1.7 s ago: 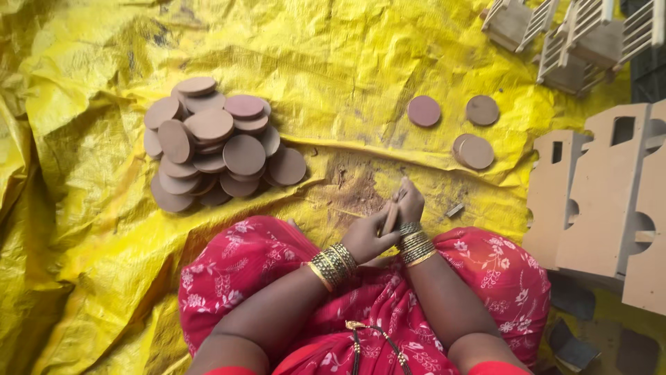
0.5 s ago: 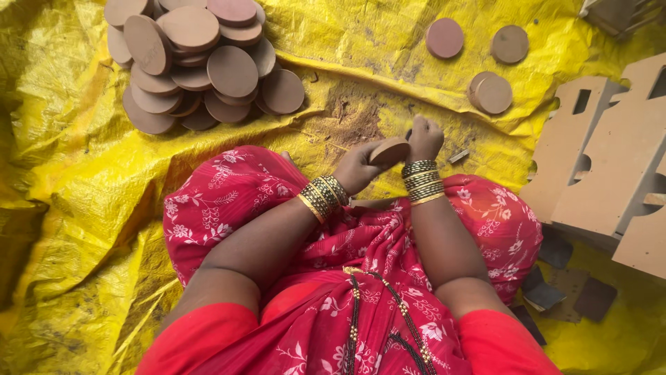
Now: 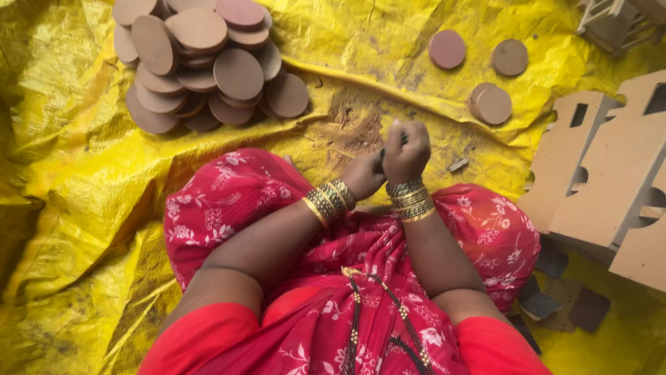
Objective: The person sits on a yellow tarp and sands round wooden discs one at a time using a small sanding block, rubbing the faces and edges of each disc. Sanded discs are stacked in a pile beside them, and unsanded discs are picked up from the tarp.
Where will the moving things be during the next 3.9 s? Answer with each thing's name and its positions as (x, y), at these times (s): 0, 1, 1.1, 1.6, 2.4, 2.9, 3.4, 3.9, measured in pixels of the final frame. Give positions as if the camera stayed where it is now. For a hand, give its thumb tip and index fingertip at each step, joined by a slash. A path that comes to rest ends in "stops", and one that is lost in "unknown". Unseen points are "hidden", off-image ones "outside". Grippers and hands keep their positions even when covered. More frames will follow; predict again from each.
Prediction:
brown wooden disc: (381, 160) hidden hidden (397, 158) (356, 146) (362, 149) (348, 136) (358, 130)
dark folded sandpaper pad: (391, 148) (391, 140) (391, 147) (400, 145) (375, 153) (377, 145) (357, 139) (383, 126)
left hand: (389, 175)/(390, 162) (383, 159)/(386, 155) (384, 161)/(386, 155) (385, 167)/(397, 150) (348, 114)/(362, 106) (359, 126)/(378, 123) (335, 113)/(360, 108) (339, 103)/(365, 98)
right hand: (397, 126)/(399, 138) (393, 123)/(396, 132) (394, 121)/(394, 131) (394, 130)/(404, 141) (374, 140)/(373, 154) (403, 120)/(395, 128) (347, 157)/(356, 121) (378, 137)/(385, 116)

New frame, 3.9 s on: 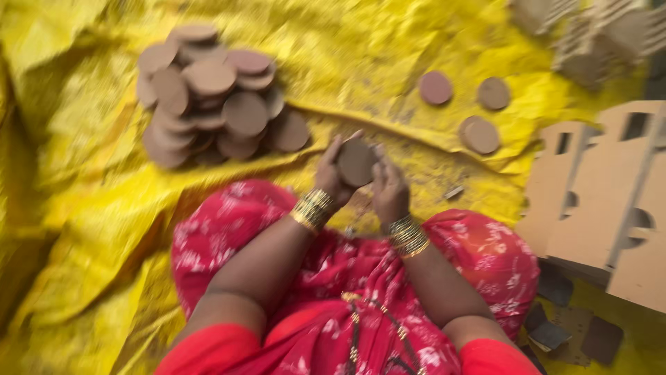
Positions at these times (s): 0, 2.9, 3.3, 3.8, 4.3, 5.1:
brown wooden disc: (356, 162) (359, 150) (365, 158) (353, 177) (360, 168) (366, 184)
dark folded sandpaper pad: (379, 158) hidden (417, 146) (368, 154) (472, 78) (368, 158)
left hand: (337, 139)/(361, 133) (350, 126)/(364, 121) (337, 130)/(371, 130) (343, 152)/(361, 157) (347, 140)/(370, 146) (374, 197)/(378, 185)

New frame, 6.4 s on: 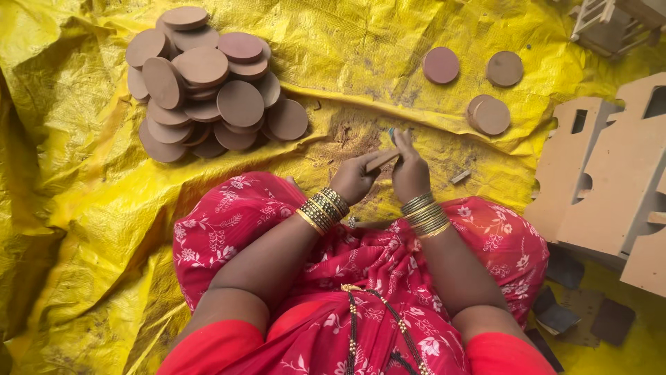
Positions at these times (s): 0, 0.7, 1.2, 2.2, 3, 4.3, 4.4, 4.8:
brown wooden disc: (382, 160) (371, 151) (378, 161) hidden (382, 158) (203, 80) stops
dark folded sandpaper pad: (393, 136) (362, 155) (381, 148) (375, 152) (393, 166) (420, 146) (429, 155) (488, 177)
left hand: (380, 169)/(384, 151) (364, 161)/(372, 148) (369, 165)/(379, 146) (367, 163)/(380, 144) (381, 166)/(391, 143) (326, 111)/(293, 76) (330, 114)/(308, 92) (395, 253)/(397, 232)
right hand: (396, 153)/(395, 129) (394, 168)/(377, 142) (402, 166)/(388, 141) (399, 166)/(389, 139) (383, 158)/(374, 151) (423, 150)/(415, 140) (431, 158)/(425, 147) (488, 180)/(485, 165)

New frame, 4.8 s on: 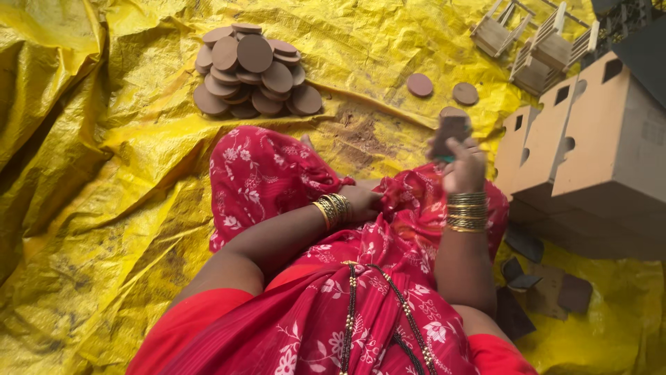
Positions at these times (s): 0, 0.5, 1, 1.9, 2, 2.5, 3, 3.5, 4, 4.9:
dark folded sandpaper pad: (451, 138) (504, 144) (483, 141) (496, 122) (516, 116) (437, 98) (429, 90) (408, 142) (396, 141) (372, 139)
pinkish wooden disc: (419, 84) (419, 84) (419, 84) (419, 84) (419, 84) (419, 84) (416, 82) (378, 116) (369, 150) (371, 150)
left hand: (381, 216)/(383, 203) (379, 226)/(381, 222) (377, 231)/(374, 225) (354, 153)/(357, 154) (346, 149)/(348, 147) (367, 174)/(367, 167) (368, 171)/(368, 164) (337, 140)/(360, 154) (370, 157)/(368, 146) (379, 164)/(377, 158)
right hand: (451, 139)/(448, 129) (505, 148)/(509, 134) (485, 142)/(485, 135) (489, 115)/(498, 109) (503, 114)/(514, 110) (419, 94)/(434, 97) (420, 92)/(430, 84) (389, 143)/(397, 135) (386, 138)/(387, 136) (370, 131)/(379, 131)

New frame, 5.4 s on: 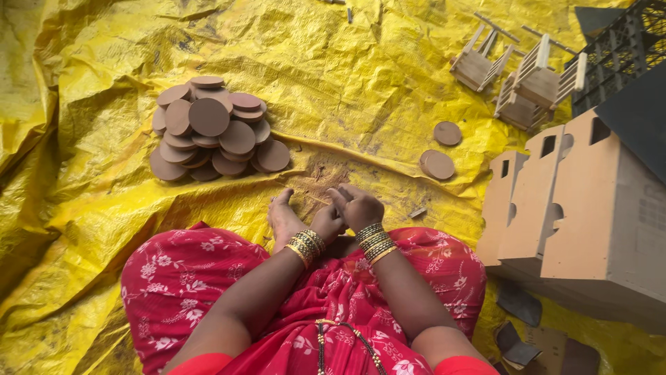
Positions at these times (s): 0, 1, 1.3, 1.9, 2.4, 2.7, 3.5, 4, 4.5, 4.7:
dark folded sandpaper pad: (337, 200) (346, 211) (342, 218) (351, 210) (347, 210) (358, 202) (359, 202) (363, 208) (350, 202) (343, 205)
left hand: (350, 216)/(348, 216) (346, 220)/(348, 209) (347, 223)/(346, 215) (344, 223)/(348, 209) (346, 221)/(348, 212) (349, 216)/(351, 209) (346, 215)/(347, 207) (346, 212)/(346, 198) (352, 221)/(353, 209) (352, 222)/(353, 210)
right hand: (329, 195)/(341, 189) (350, 187)/(356, 189) (347, 192)/(352, 191) (351, 191)/(354, 192) (352, 189)/(352, 192) (355, 186)/(356, 190) (359, 186)/(361, 190) (363, 187)/(362, 202) (348, 186)/(353, 183) (345, 191)/(353, 193)

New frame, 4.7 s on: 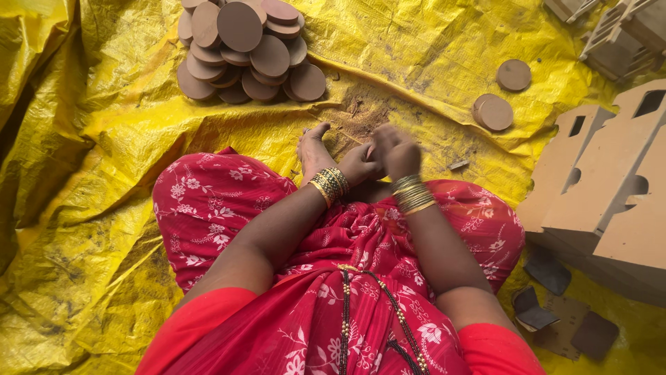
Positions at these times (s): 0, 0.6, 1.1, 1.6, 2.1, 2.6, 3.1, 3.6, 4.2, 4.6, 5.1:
dark folded sandpaper pad: (379, 144) (397, 141) (399, 140) (397, 143) (403, 147) (378, 158) (403, 145) (377, 145) (401, 140) (400, 136) (394, 135)
pinkish wooden disc: (371, 152) (381, 156) (385, 151) (386, 154) (385, 160) (376, 168) (385, 161) (384, 159) (384, 155) stops
left hand: (387, 163)/(389, 151) (384, 165)/(389, 148) (390, 167)/(390, 152) (388, 168)/(388, 163) (385, 173)/(385, 162) (387, 176)/(386, 165) (387, 174)/(385, 165) (388, 170)/(389, 158) (385, 170)/(387, 157) (386, 170)/(387, 153) (391, 166)/(390, 149)
right hand: (384, 129)/(392, 132) (395, 123)/(399, 125) (418, 112)/(416, 120) (413, 108)/(410, 122) (411, 111)/(410, 127) (401, 118)/(404, 129) (410, 112)/(410, 129) (393, 118)/(396, 129) (399, 113)/(403, 127) (395, 111)/(405, 128) (393, 110)/(403, 116)

